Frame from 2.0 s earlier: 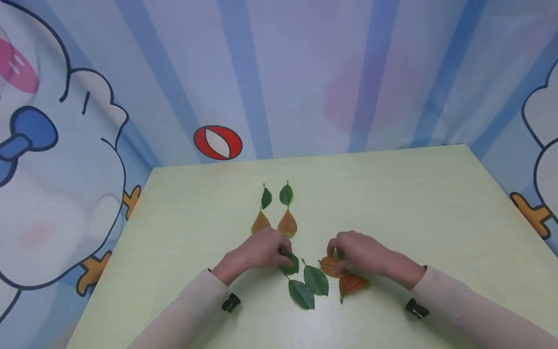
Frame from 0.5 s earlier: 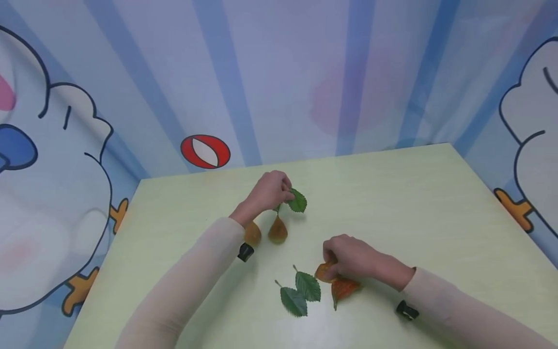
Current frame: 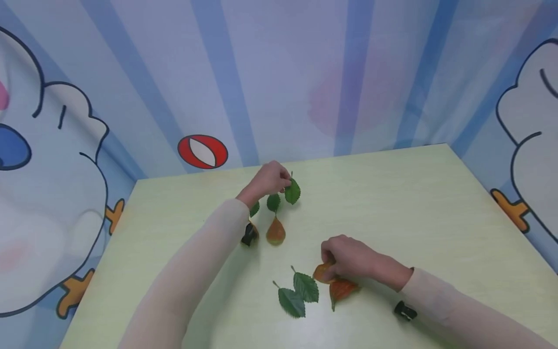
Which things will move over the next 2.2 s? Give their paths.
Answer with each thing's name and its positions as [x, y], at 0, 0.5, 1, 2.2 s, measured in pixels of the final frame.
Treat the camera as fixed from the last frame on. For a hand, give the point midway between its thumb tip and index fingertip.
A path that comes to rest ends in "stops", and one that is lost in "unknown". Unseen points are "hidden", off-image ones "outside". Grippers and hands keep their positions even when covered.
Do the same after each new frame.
green leaf: [292, 191] [297, 196] [297, 198] [299, 200]

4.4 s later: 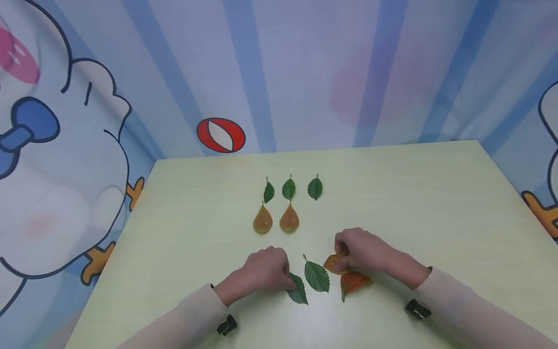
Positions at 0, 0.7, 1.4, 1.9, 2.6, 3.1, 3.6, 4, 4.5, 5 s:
orange leaf: [335, 264] [333, 256] [317, 220] [317, 214] stops
right hand: [332, 256] [333, 250] [320, 219] [320, 214] [325, 219] [326, 248] [322, 263] [315, 265] [319, 264] [320, 262]

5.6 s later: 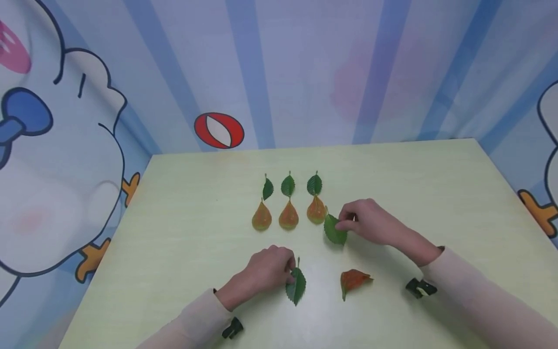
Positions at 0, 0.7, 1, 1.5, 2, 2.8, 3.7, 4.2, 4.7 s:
green leaf: [335, 229] [340, 192] [335, 185] stops
green leaf: [296, 285] [295, 285] [295, 286] [295, 286] [296, 285] [297, 283] [299, 282] [303, 281] [313, 282]
orange leaf: [353, 280] [353, 280] [353, 280] [353, 280] [353, 280] [353, 280] [353, 280] [344, 277] [336, 277]
left hand: [292, 269] [292, 269] [291, 270] [291, 269] [291, 269] [293, 268] [295, 267] [300, 266] [314, 266]
right hand: [333, 225] [338, 189] [335, 184] [334, 184] [337, 185] [341, 187] [350, 270] [336, 275] [333, 275]

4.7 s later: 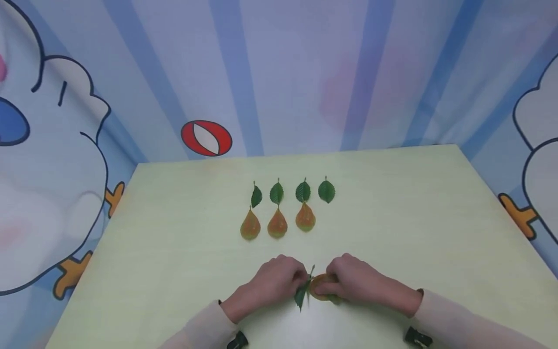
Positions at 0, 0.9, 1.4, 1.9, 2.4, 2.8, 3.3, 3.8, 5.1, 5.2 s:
green leaf: [302, 291] [300, 280] [299, 277] [299, 277] hidden hidden hidden hidden hidden hidden
orange leaf: hidden [337, 290] [335, 292] [337, 292] [341, 238] [332, 217] stops
orange leaf: [323, 286] [319, 290] [315, 289] [313, 288] stops
right hand: [322, 283] [322, 271] [324, 274] [331, 277] [335, 228] [328, 211] [324, 211] [325, 210] [317, 278] [318, 279]

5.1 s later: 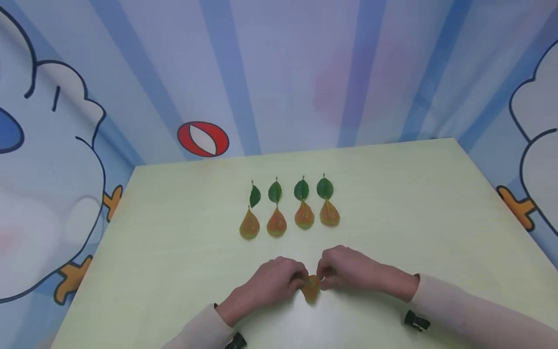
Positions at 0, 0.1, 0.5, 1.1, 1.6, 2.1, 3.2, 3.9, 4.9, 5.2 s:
green leaf: hidden hidden hidden [325, 273] [320, 270] [324, 278] [335, 275] [341, 268] [347, 185] [347, 184]
right hand: [317, 276] [318, 277] [322, 274] [338, 267] [323, 262] [327, 268] [339, 271] [333, 261] [342, 182] [341, 181]

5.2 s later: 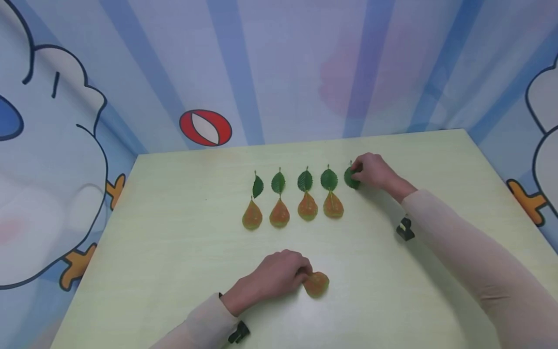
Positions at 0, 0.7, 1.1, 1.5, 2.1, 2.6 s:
left hand: [306, 269] [306, 269] [306, 269] [308, 267] [317, 260] [311, 266]
right hand: [346, 174] [347, 174] [330, 246] [325, 275] [323, 271] [327, 266]

